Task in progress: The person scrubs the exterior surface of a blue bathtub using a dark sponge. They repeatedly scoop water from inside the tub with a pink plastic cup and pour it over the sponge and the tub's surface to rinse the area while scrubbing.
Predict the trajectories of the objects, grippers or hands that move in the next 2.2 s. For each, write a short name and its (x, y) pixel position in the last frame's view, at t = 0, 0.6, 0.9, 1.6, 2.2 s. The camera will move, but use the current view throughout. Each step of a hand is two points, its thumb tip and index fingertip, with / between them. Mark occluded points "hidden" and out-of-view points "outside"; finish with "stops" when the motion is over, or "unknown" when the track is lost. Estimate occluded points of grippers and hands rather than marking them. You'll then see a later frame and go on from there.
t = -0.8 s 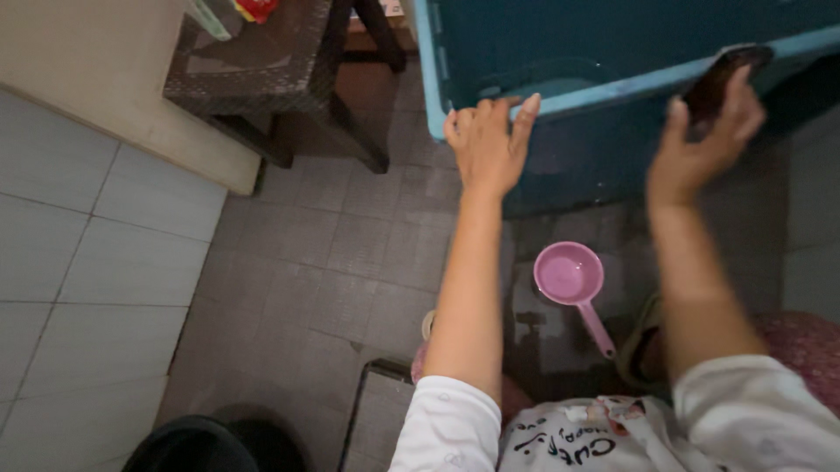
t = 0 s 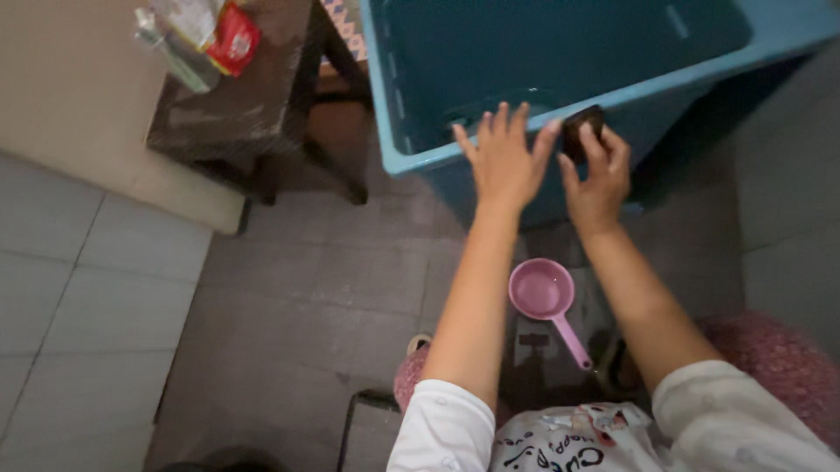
dark brown sponge: (581, 131) (683, 121) (789, 88) (746, 89) (455, 163)
left hand: (553, 127)/(517, 104) (586, 127)/(549, 125) (585, 130)/(549, 126) (507, 131)/(489, 111) (411, 138)/(417, 122)
right hand: (569, 156)/(595, 125) (657, 136)/(712, 107) (739, 125)/(794, 86) (702, 117)/(760, 78) (458, 187)/(455, 160)

